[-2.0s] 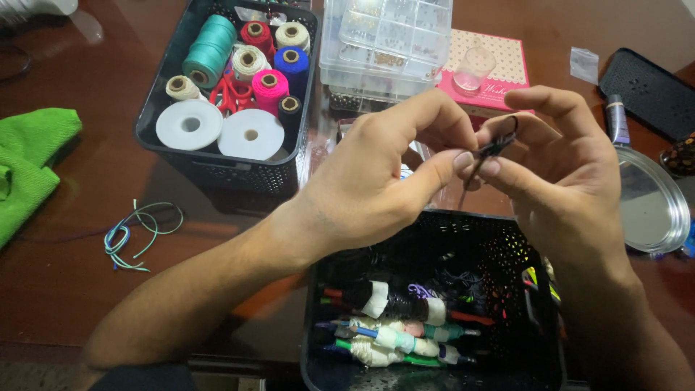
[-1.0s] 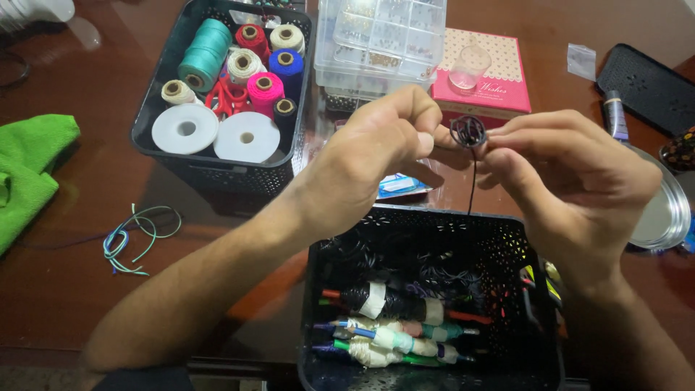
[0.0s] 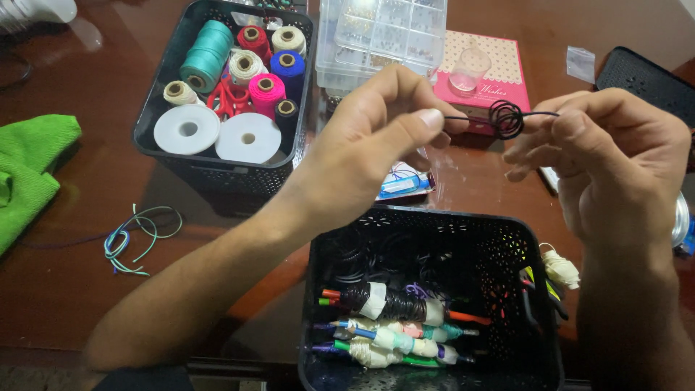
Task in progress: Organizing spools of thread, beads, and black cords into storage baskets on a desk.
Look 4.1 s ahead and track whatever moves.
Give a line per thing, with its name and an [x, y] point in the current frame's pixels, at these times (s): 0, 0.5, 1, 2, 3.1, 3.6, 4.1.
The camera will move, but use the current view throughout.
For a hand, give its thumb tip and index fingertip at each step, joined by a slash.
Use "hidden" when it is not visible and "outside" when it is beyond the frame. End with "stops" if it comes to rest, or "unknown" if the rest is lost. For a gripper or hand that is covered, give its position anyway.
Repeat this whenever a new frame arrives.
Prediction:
coiled black cord: [505, 119] [499, 161] [483, 176] [483, 164] [484, 157] [482, 156] [475, 149]
left hand: [427, 118]/[433, 124] [460, 155]/[462, 136] [460, 159]/[469, 140] [462, 157]/[471, 150] [484, 189]/[490, 159] [467, 165]/[485, 163] [465, 158]/[480, 158]
right hand: [573, 114]/[549, 128] [554, 133]/[525, 146] [515, 166]/[506, 154] [509, 154]/[519, 112] [515, 159]/[576, 130] [511, 147]/[571, 105] [481, 170]/[497, 137]

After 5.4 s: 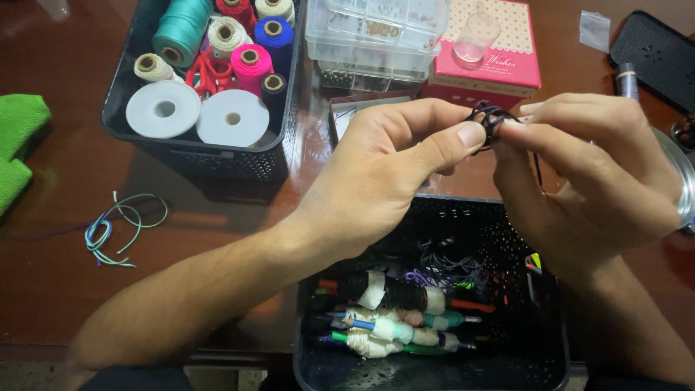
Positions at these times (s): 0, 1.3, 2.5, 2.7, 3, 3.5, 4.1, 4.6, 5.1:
coiled black cord: [491, 123] [511, 134] [509, 142] [482, 123] [481, 139] [478, 137] [227, 46] [133, 70] [140, 101]
left hand: [474, 136]/[494, 142] [489, 149]/[504, 150] [481, 163]/[505, 137] [467, 143]/[482, 96] [465, 160]/[465, 136] [273, 163]/[259, 115] [120, 86]/[119, 71] [37, 62]/[54, 43] [49, 81]/[71, 63]
right hand: [495, 138]/[515, 122] [514, 139]/[543, 133] [553, 143]/[531, 145] [531, 135]/[504, 117] [510, 152]/[482, 115] [492, 131]/[472, 108] [243, 50]/[228, 35] [139, 71]/[122, 48] [156, 102]/[149, 101]

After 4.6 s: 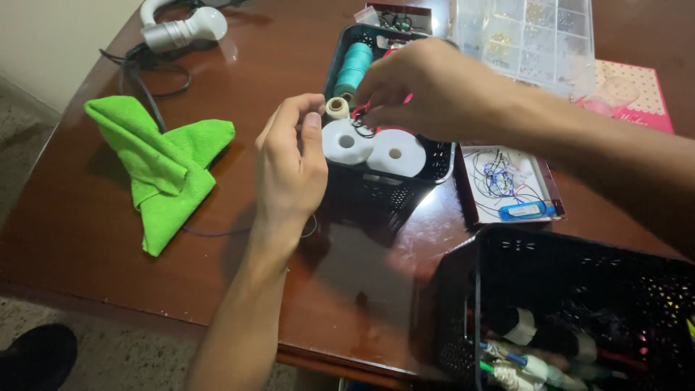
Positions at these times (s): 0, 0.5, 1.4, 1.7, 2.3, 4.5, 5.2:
coiled black cord: [363, 122] [349, 143] [351, 142] [346, 143] [348, 140] [355, 144] [355, 144]
teal and blue cord bundle: [308, 227] [308, 227] [308, 227] [308, 227] [308, 227] [512, 284] outside
left hand: [310, 113]/[319, 100] [307, 126]/[324, 114] [338, 152]/[340, 136] [297, 130]/[313, 121] [333, 138]/[339, 135] [520, 280]/[524, 256] outside
right hand: [371, 123]/[356, 105] [361, 145]/[354, 144] [376, 140]/[352, 142] [372, 145]/[348, 145] [370, 145]/[350, 138] unknown

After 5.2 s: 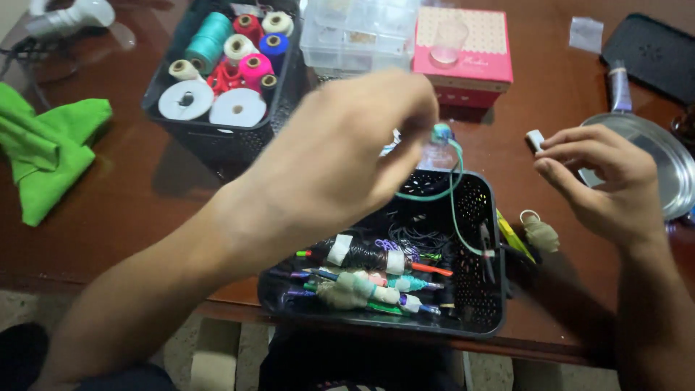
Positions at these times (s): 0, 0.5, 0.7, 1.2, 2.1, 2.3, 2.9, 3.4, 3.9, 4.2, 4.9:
teal and blue cord bundle: [443, 163] [606, 101] [508, 106] [432, 210] [439, 256] [402, 225] stops
yellow utility knife: [514, 237] [514, 237] [514, 237] [514, 237] [514, 237] [514, 237] [514, 237] [514, 237] [514, 237] [514, 237] [677, 261]
small ball of cream string: [540, 234] [540, 234] [540, 234] [540, 234] [540, 234] [540, 234] [540, 234] [540, 234] [561, 228] [578, 215] [570, 202]
left hand: [427, 140]/[425, 122] [549, 42]/[545, 28] [470, 61]/[470, 46] [394, 201]/[392, 184] [354, 244]/[373, 225] [332, 200]/[349, 172] [296, 178]/[313, 159] [279, 189]/[307, 168] [251, 230]/[286, 205] [255, 227]/[292, 197] [280, 189]/[314, 158]
right hand: [541, 166]/[545, 159] [583, 165]/[528, 116] [513, 208]/[474, 179] [460, 217]/[450, 190] [554, 250]/[541, 220] [476, 295]/[440, 261] [451, 256]/[437, 238] [633, 252]/[626, 238] [564, 248]/[556, 221] [567, 232]/[567, 204] [613, 302]/[612, 305]

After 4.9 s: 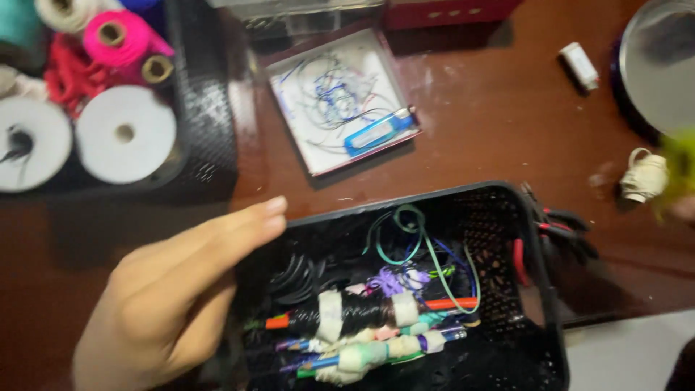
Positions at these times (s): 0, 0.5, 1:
yellow utility knife: [678, 168] [384, 238] [380, 212]
left hand: [222, 275]/[266, 217] [219, 276]/[254, 216] [218, 269]/[246, 223]
right hand: [604, 215]/[601, 216] [469, 256]/[437, 220] [449, 237]/[439, 214]

